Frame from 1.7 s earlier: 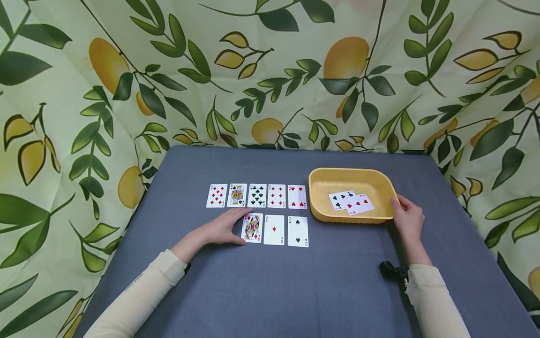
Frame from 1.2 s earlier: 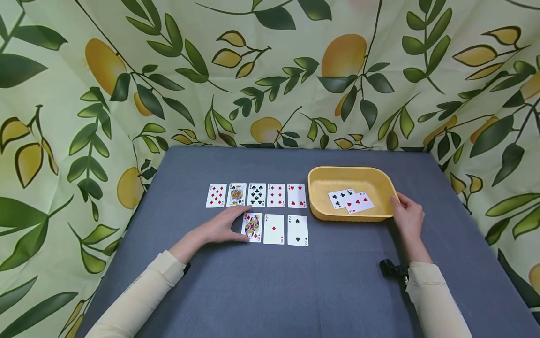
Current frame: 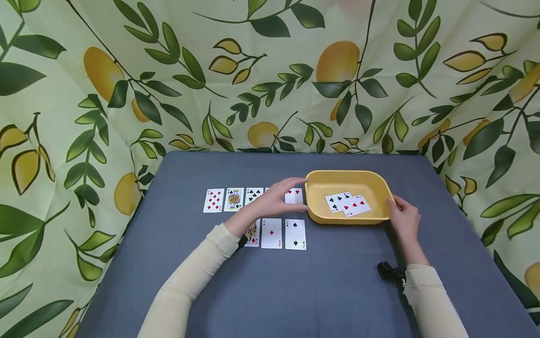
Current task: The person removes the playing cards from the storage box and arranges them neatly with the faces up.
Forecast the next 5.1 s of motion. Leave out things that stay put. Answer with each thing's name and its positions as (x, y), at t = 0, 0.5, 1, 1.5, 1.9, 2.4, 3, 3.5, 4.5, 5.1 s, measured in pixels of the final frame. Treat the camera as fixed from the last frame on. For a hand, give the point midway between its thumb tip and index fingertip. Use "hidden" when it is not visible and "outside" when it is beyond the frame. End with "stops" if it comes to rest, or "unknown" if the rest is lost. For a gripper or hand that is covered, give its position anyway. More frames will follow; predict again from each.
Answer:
three of hearts playing card: (355, 206) (355, 206) (355, 206) (358, 206) (354, 203) (344, 203) stops
left hand: (310, 194) (335, 187) (354, 192) (362, 208) (355, 211) (343, 209) (347, 203) stops

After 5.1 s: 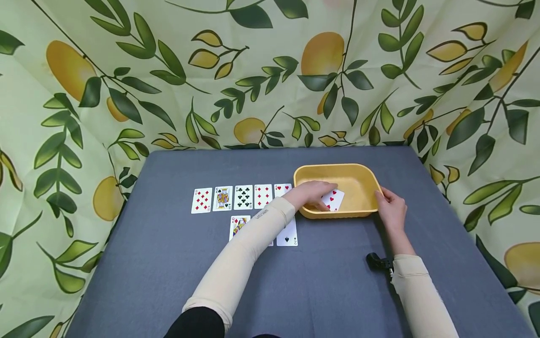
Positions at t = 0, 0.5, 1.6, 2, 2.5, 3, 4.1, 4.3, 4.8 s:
three of hearts playing card: (333, 199) (335, 198) (254, 194) (222, 215) (214, 230) stops
left hand: (338, 199) (342, 195) (258, 193) (226, 214) (217, 229) (217, 232) (217, 233) (216, 232) (220, 224)

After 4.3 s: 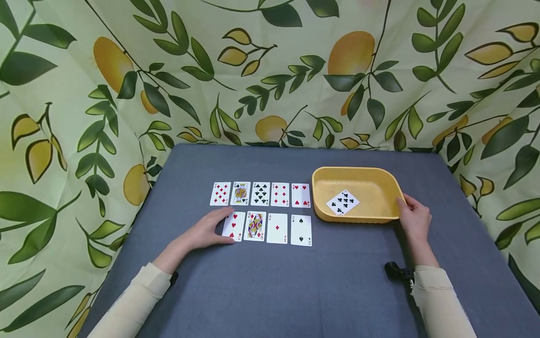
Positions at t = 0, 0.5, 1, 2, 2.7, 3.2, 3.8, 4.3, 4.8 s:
left hand: (234, 226) (239, 218) (263, 198) (339, 191) (351, 204) stops

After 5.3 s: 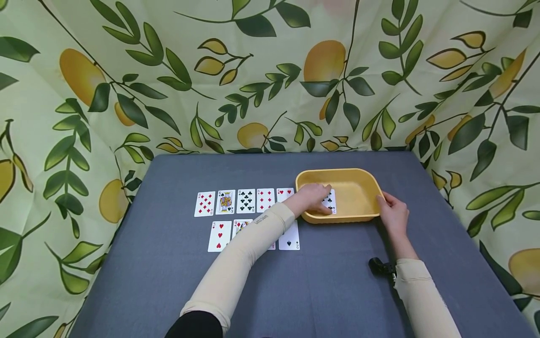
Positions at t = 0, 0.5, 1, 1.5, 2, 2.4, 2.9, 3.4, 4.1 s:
eight of clubs playing card: (328, 201) (329, 200) (328, 200) (331, 196) (309, 187) (263, 195) (207, 224) (196, 234) (197, 235)
left hand: (334, 204) (334, 204) (333, 202) (337, 195) (314, 186) (267, 194) (211, 224) (198, 235) (200, 237)

